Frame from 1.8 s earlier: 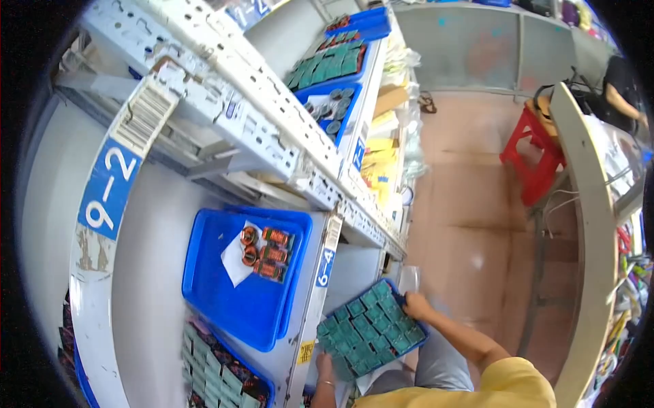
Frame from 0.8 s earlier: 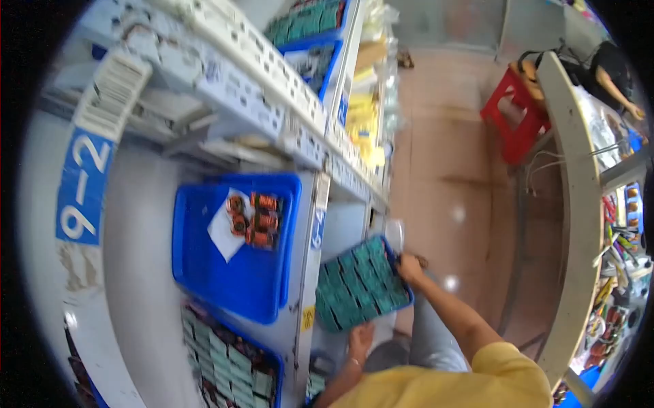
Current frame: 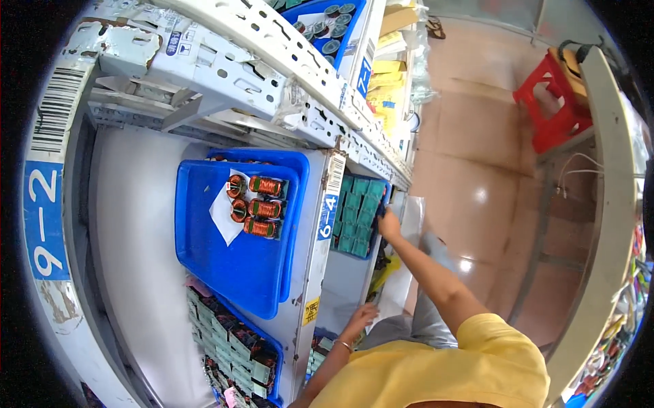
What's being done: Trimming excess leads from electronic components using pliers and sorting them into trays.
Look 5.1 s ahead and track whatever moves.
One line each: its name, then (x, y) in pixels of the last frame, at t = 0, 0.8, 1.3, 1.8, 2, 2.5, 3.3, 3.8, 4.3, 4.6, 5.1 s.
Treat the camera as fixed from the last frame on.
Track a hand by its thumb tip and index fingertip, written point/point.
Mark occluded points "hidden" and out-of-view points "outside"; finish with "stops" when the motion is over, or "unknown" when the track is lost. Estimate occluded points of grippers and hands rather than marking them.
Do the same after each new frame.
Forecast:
blue tray of teal components: (355, 216) (345, 229) stops
small blue-handled pliers: (381, 212) hidden hidden outside outside outside outside outside hidden hidden hidden
coil component with teal base: hidden hidden hidden hidden hidden hidden (598, 369) (580, 394) outside outside outside
left hand: (373, 312)/(375, 304) (354, 333)/(358, 334) (399, 374)/(403, 368) outside outside outside unknown
right hand: (379, 218)/(385, 213) (403, 346)/(401, 348) outside outside outside outside (571, 407)/(573, 404) outside unknown

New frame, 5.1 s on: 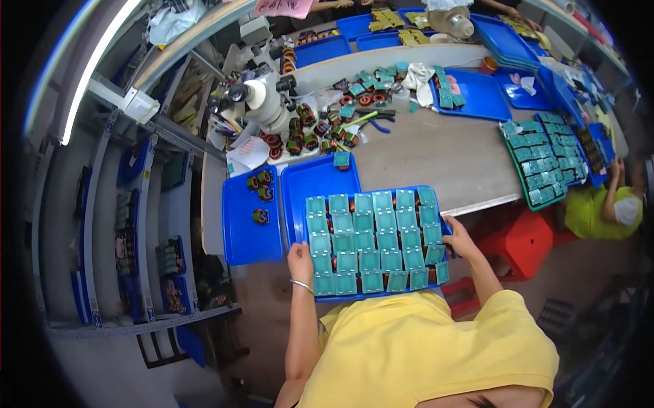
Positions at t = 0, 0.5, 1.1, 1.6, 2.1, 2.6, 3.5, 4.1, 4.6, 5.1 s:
blue tray of teal components: (375, 243) (429, 198) (425, 183) (436, 175) stops
bundle of paper slips with blue clip: outside outside outside (414, 36) (433, 83) (431, 113) (433, 109) outside hidden hidden
white handwritten paper slip: hidden hidden hidden hidden hidden hidden (414, 130) (397, 164) (362, 201) (382, 232)
small blue-handled pliers: (447, 227) (477, 180) (490, 16) (458, 48) (472, 96) (475, 113) (477, 103) outside (445, 94) (406, 204)
coil component with teal base: (323, 285) (388, 238) (395, 228) (414, 206) (414, 206) (414, 206) (414, 206) (414, 206) (415, 205) (408, 208)
left hand: (304, 241)/(307, 253) (367, 210)/(366, 215) (369, 204)/(365, 204) (380, 114)/(371, 100) (411, 99)/(396, 77) (427, 126)/(413, 117) (411, 125)/(397, 111) (397, 167)/(389, 163) (361, 208)/(356, 204) (377, 235)/(374, 232)
right hand: (442, 238)/(439, 224) (475, 187)/(471, 174) (475, 13)/(480, 7) (446, 44)/(453, 44) (461, 94)/(466, 93) (463, 113)/(466, 112) (468, 115)/(461, 110) outside (420, 206)/(413, 194) (414, 216)/(406, 198)

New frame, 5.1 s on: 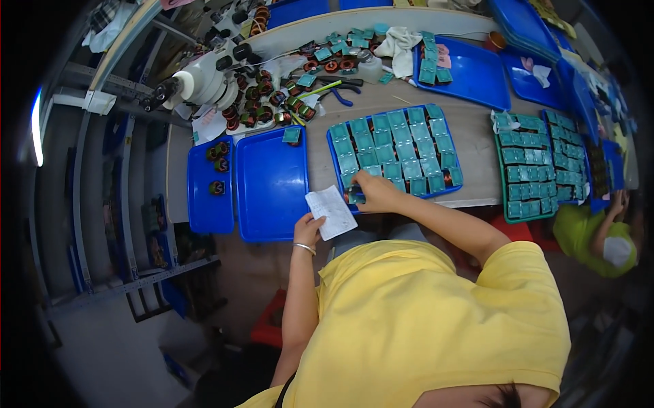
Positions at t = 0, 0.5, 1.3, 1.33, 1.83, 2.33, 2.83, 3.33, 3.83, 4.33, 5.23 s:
blue tray of teal components: (394, 153) (394, 153) (394, 159) (395, 159) (385, 166) (223, 229) (127, 267) (120, 234) (124, 189) (139, 148) (130, 140)
white handwritten paper slip: (331, 212) (343, 204) (336, 215) (336, 214) (337, 229) (237, 275) (171, 307) (161, 277) (153, 236) hidden hidden
small blue-handled pliers: (355, 191) (351, 201) (443, 137) (443, 135) (458, 145) (316, 152) (171, 206) (159, 200) (171, 166) (187, 141) (189, 160)
coil component with teal base: (354, 197) (354, 201) (348, 205) (348, 204) (343, 215) (235, 267) (165, 300) (155, 273) (152, 228) (161, 191) hidden
left hand: (325, 216)/(323, 211) (350, 213)/(343, 204) (333, 173)/(336, 180) (333, 173)/(335, 180) (331, 182)/(328, 187) (219, 240)/(220, 247) (161, 285)/(166, 293) (157, 267)/(161, 271) (154, 221)/(158, 227) (164, 187)/(167, 193) (157, 186)/(154, 185)
right hand: (361, 205)/(356, 184) (358, 211)/(352, 191) (441, 138)/(442, 132) (438, 139)/(439, 132) (449, 145)/(451, 140) (309, 161)/(310, 156) (170, 214)/(171, 207) (158, 204)/(160, 199) (170, 170)/(173, 165) (185, 144)/(188, 140) (185, 162)/(188, 161)

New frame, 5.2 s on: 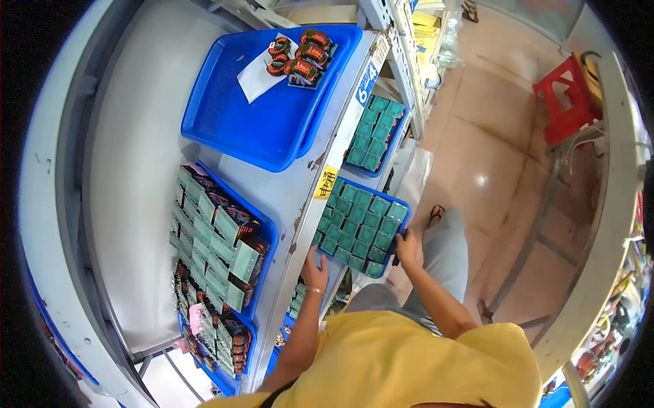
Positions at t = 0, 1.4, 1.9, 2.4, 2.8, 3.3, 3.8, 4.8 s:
blue tray of teal components: (360, 226) hidden outside hidden hidden hidden hidden hidden
small blue-handled pliers: (403, 235) hidden outside outside outside outside outside hidden
left hand: (320, 260)/(309, 251) (396, 349)/(397, 344) outside outside (526, 403)/(524, 397) (539, 399)/(539, 395) outside unknown
right hand: (394, 235)/(398, 232) (423, 403)/(423, 400) outside outside outside outside outside unknown

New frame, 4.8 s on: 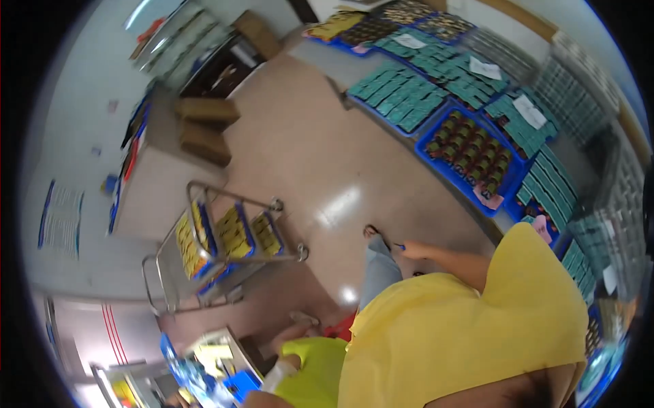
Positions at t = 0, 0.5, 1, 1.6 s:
small blue-handled pliers: (401, 247) (398, 148) (440, 130) (437, 136)
left hand: outside (232, 116)/(247, 128) (366, 76)/(365, 82) (376, 75)/(370, 82)
right hand: (400, 253)/(405, 253) (389, 150)/(392, 152) (435, 131)/(445, 132) (429, 131)/(438, 136)

